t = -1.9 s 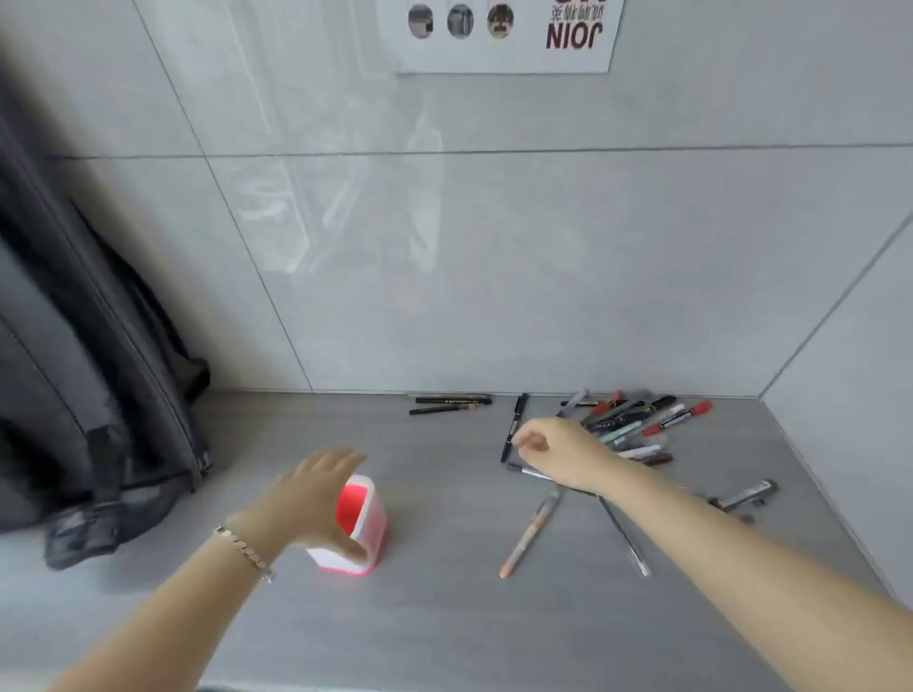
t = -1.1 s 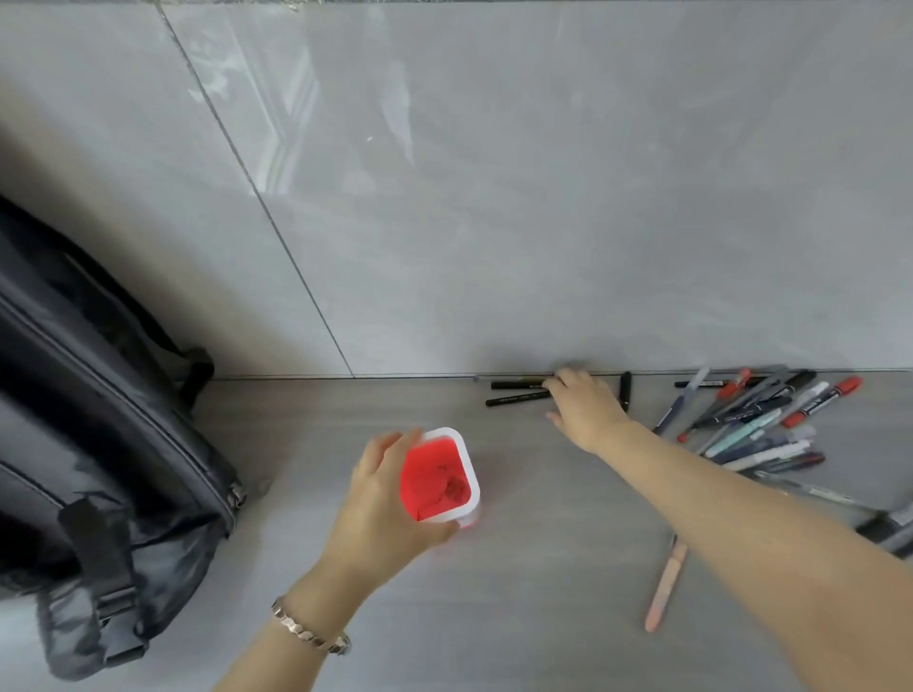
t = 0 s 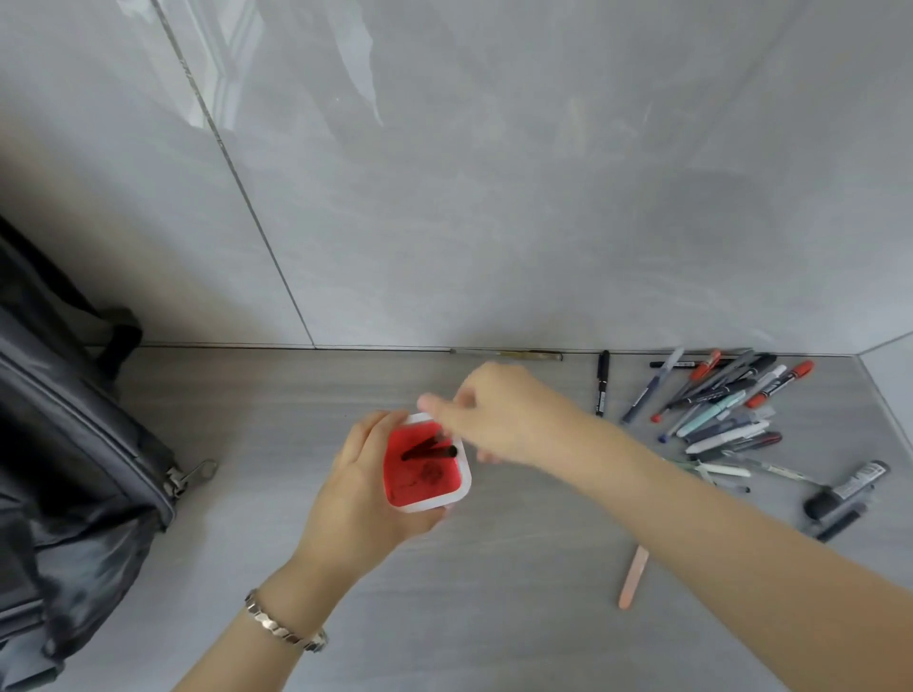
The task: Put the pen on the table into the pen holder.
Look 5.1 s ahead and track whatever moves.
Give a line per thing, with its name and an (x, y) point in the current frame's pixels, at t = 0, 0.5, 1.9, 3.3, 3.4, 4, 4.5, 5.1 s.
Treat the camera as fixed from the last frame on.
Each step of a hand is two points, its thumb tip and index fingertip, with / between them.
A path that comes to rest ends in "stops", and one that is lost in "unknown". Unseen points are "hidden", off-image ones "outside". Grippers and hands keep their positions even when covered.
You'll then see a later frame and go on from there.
white and red pen holder: (427, 464) (426, 461) (596, 490) (665, 529) (707, 534) outside outside (837, 582)
pair of black pencils: (429, 449) (432, 467) (602, 498) (719, 546) (729, 550) outside outside (853, 601)
clear brown pen: (509, 352) (505, 369) (589, 480) (650, 499) (689, 503) outside outside (839, 542)
slim black marker: (602, 382) (602, 382) (602, 382) (583, 499) (599, 474) hidden hidden hidden
peach pen: (633, 574) (633, 574) (633, 574) (608, 520) (624, 499) (889, 526) (845, 528) hidden
pair of clear and black gel pens: hidden hidden (684, 473) (684, 473) (684, 473) (651, 471) (637, 469) (793, 502)
left hand: (454, 516)/(412, 410) (446, 512)/(415, 410) (620, 532)/(564, 426) (698, 595)/(638, 467) (737, 599)/(674, 457) (696, 560)/(720, 538) (630, 521)/(667, 491) (859, 522)/outside
right hand: (423, 403)/(469, 443) (536, 386)/(526, 369) (690, 447)/(685, 449) (732, 534)/(774, 458) (782, 588)/(806, 473) outside outside (776, 618)/(828, 541)

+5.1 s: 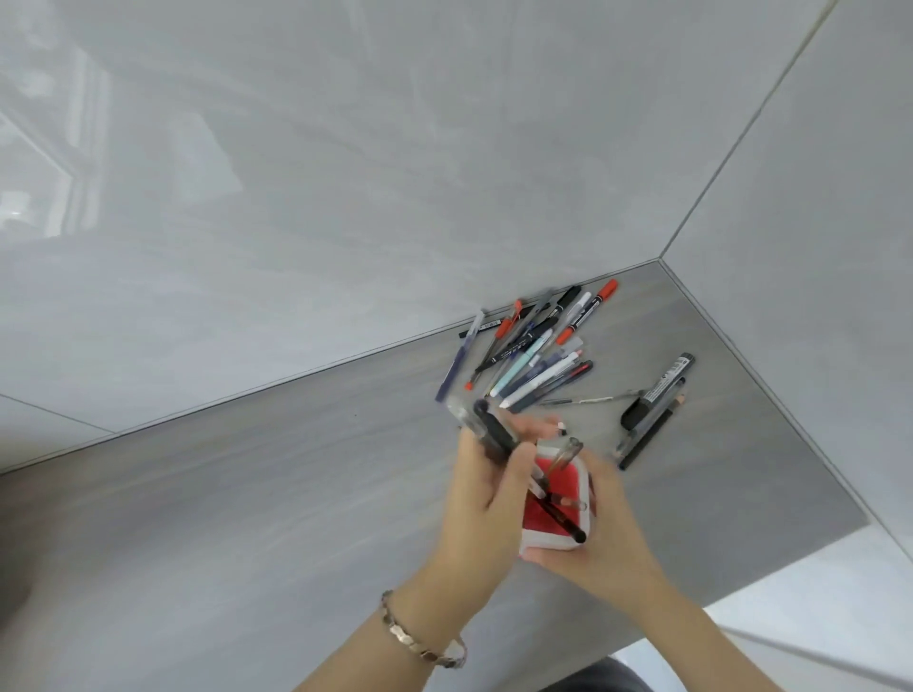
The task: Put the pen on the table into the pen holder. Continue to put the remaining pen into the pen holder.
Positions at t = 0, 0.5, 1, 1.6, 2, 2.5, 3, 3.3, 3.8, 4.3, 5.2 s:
white and red pen holder: (553, 499) (613, 479) (630, 472) (590, 485) (591, 479) (582, 430) (587, 425) (587, 428) (622, 448) (622, 448) (604, 441)
clear brown pen: (561, 459) (632, 429) (628, 427) (579, 436) (579, 436) (598, 398) (601, 398) (601, 397) hidden hidden hidden
pair of clear and black gel pens: (495, 439) (592, 479) (588, 478) hidden hidden hidden hidden hidden hidden hidden hidden
cream white pen: (532, 422) (531, 426) (491, 431) hidden hidden hidden hidden hidden hidden hidden hidden
bunch of black, red and gray pens: (508, 340) (508, 340) (508, 340) (508, 340) (508, 340) (516, 326) (497, 328) (445, 345) (602, 371) (531, 360) (568, 406)
left hand: (527, 442)/(548, 431) (505, 428)/(512, 406) (480, 454)/(480, 454) (577, 453)/(595, 397) (572, 460)/(570, 423) (516, 337)/(493, 319) (500, 340)/(484, 341) (474, 357)/(486, 341) (611, 415)/(627, 393) (562, 387)/(579, 370) (571, 417)/(572, 377)
right hand: (520, 550)/(534, 465) (572, 520)/(593, 443) (594, 513)/(600, 459) (555, 539)/(567, 435) (553, 529)/(568, 435) (562, 478)/(567, 407) (563, 476)/(573, 397) (568, 484)/(574, 397) (632, 312)/(646, 257) (606, 416)/(583, 395) (581, 476)/(608, 382)

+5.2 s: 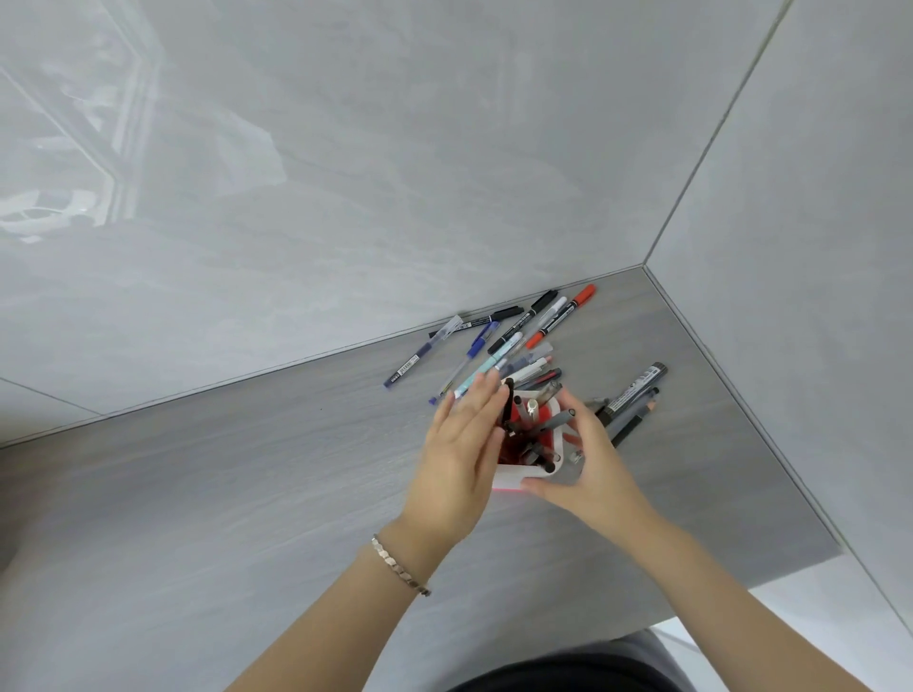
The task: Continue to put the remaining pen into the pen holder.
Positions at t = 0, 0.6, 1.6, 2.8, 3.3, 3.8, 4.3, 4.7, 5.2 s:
white and red pen holder: (528, 447) (687, 422) (543, 466) (492, 475) (499, 471) (499, 473) (512, 469) (500, 465) (405, 441)
bunch of black, red and gray pens: (516, 411) (672, 390) hidden hidden hidden hidden hidden hidden hidden
bunch of whiteboard marker, pen and pencil: (632, 402) (632, 402) (441, 400) (434, 432) (425, 480) (471, 475) hidden hidden hidden
thin clear pen: (557, 399) (557, 399) (557, 399) (557, 399) (557, 399) (557, 399) (557, 399) (552, 395) (534, 370)
left hand: (498, 421)/(507, 380) (560, 432)/(552, 406) (444, 431)/(445, 453) (425, 430)/(423, 452) (408, 444)/(378, 460) (460, 439)/(440, 451) (488, 455)/(496, 419) (530, 532)/(474, 383) (436, 477)/(361, 388)
right hand: (518, 482)/(553, 388) (634, 471)/(661, 389) (520, 522)/(538, 428) (525, 459)/(514, 420) (497, 514)/(536, 394) (497, 491)/(523, 405) (511, 477)/(524, 401) (584, 401)/(572, 371) (567, 362)/(559, 356)

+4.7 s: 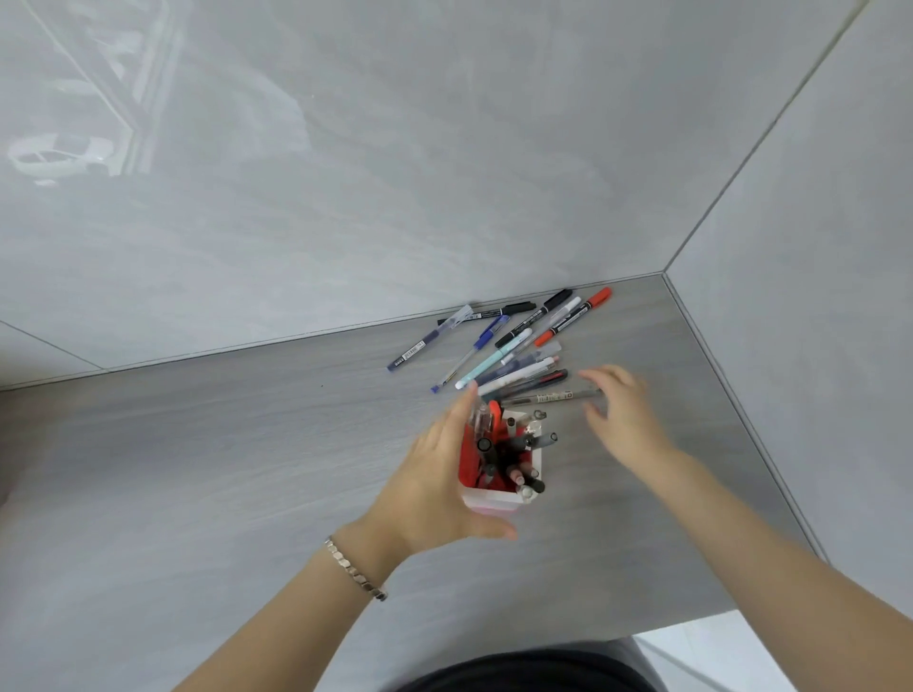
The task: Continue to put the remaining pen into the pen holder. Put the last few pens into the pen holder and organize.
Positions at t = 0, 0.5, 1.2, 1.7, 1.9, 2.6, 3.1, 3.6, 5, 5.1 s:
white and red pen holder: (499, 464) (405, 429) (431, 430) (431, 430) (432, 429) (431, 437) (425, 432) (414, 425) (424, 424) (424, 423)
thin clear pen: (556, 397) (543, 371) (451, 410) (450, 410) hidden hidden hidden hidden hidden hidden
white pen and dark red-capped pen: (522, 380) (522, 380) (522, 380) (515, 394) (522, 419) (504, 412) hidden hidden hidden hidden
mint pen and blue gel pen: (502, 361) (502, 361) (502, 361) (502, 361) (502, 361) (502, 361) (502, 361) (502, 361) (480, 322) (501, 323)
left hand: (522, 534)/(481, 379) (432, 468)/(365, 371) (459, 468)/(392, 368) (469, 476)/(393, 366) (484, 452)/(432, 347) (461, 433)/(429, 358) (447, 463)/(393, 370) stops
right hand: (588, 406)/(579, 375) (578, 367)/(571, 359) (467, 360)/(464, 321) (536, 403)/(538, 374) (572, 476)/(569, 440) (506, 402)/(493, 409) (431, 358)/(421, 343) (385, 411)/(417, 343) (498, 330)/(505, 318) (519, 340)/(522, 342)

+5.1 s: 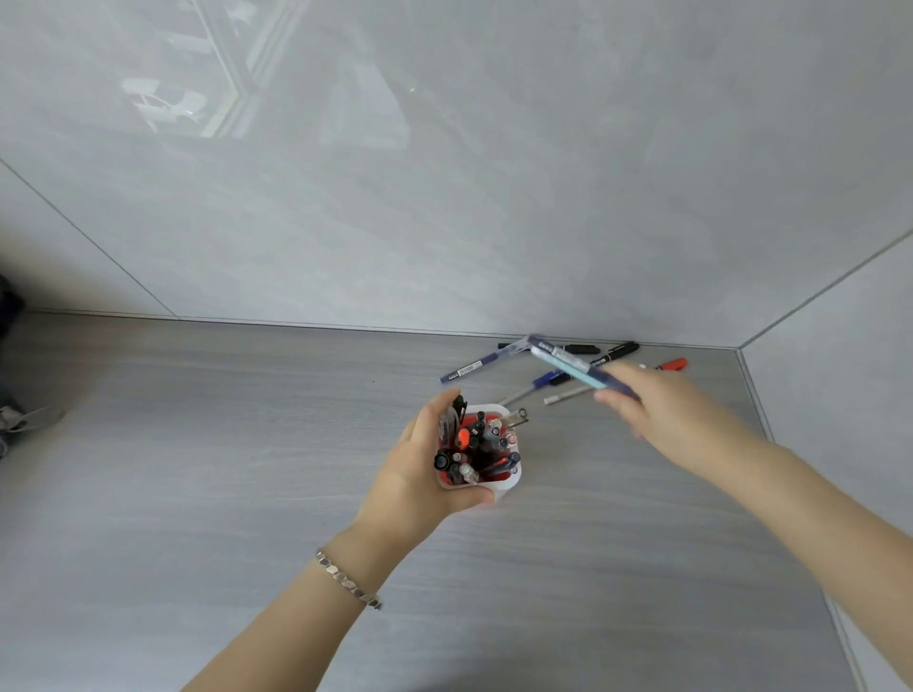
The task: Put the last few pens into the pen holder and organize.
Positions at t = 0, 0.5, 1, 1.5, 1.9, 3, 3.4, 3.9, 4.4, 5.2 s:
mint pen and blue gel pen: (581, 370) (521, 438) (536, 441) (522, 427) (508, 425) (510, 413) (510, 411) (505, 418) hidden hidden
red marker and clear white-capped pen: (628, 380) (628, 380) (628, 380) (628, 380) (628, 380) (612, 393) (585, 400) (608, 440) (530, 446) (509, 450)
right hand: (593, 389)/(593, 391) (521, 423)/(555, 448) (551, 419)/(551, 426) (509, 368)/(514, 384) (493, 394)/(473, 377) (658, 398)/(651, 372) (612, 401)/(615, 382) (626, 450)/(596, 449) (542, 432)/(540, 447) (499, 437)/(480, 417)

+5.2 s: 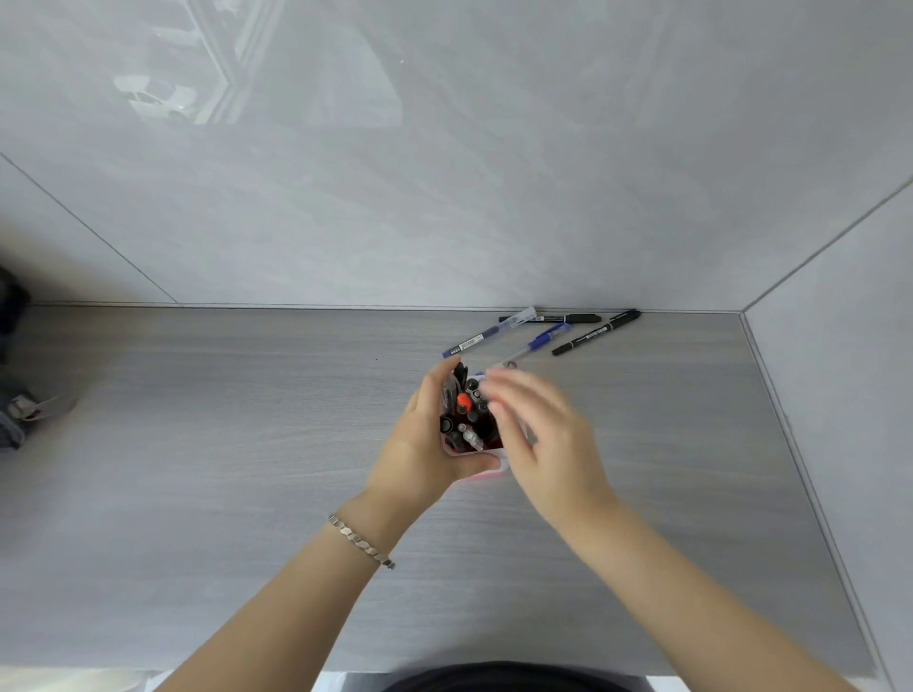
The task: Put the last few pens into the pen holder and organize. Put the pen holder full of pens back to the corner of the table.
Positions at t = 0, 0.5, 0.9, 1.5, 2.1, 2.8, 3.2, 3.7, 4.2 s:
blue-capped ballpoint pen: (525, 350) (525, 350) (525, 350) (521, 337) (569, 333) (528, 395) (511, 422) (515, 423) hidden
black twin-tip marker: (596, 332) (596, 332) (596, 332) (536, 341) (628, 340) (440, 356) (577, 340) (596, 429) hidden
right hand: (501, 401)/(482, 382) (474, 431)/(489, 364) (612, 345)/(600, 315) (560, 345)/(551, 328) (627, 375)/(623, 383) (451, 372)/(497, 371) (604, 361)/(576, 356) (593, 420)/(598, 433) (498, 400)/(488, 379)

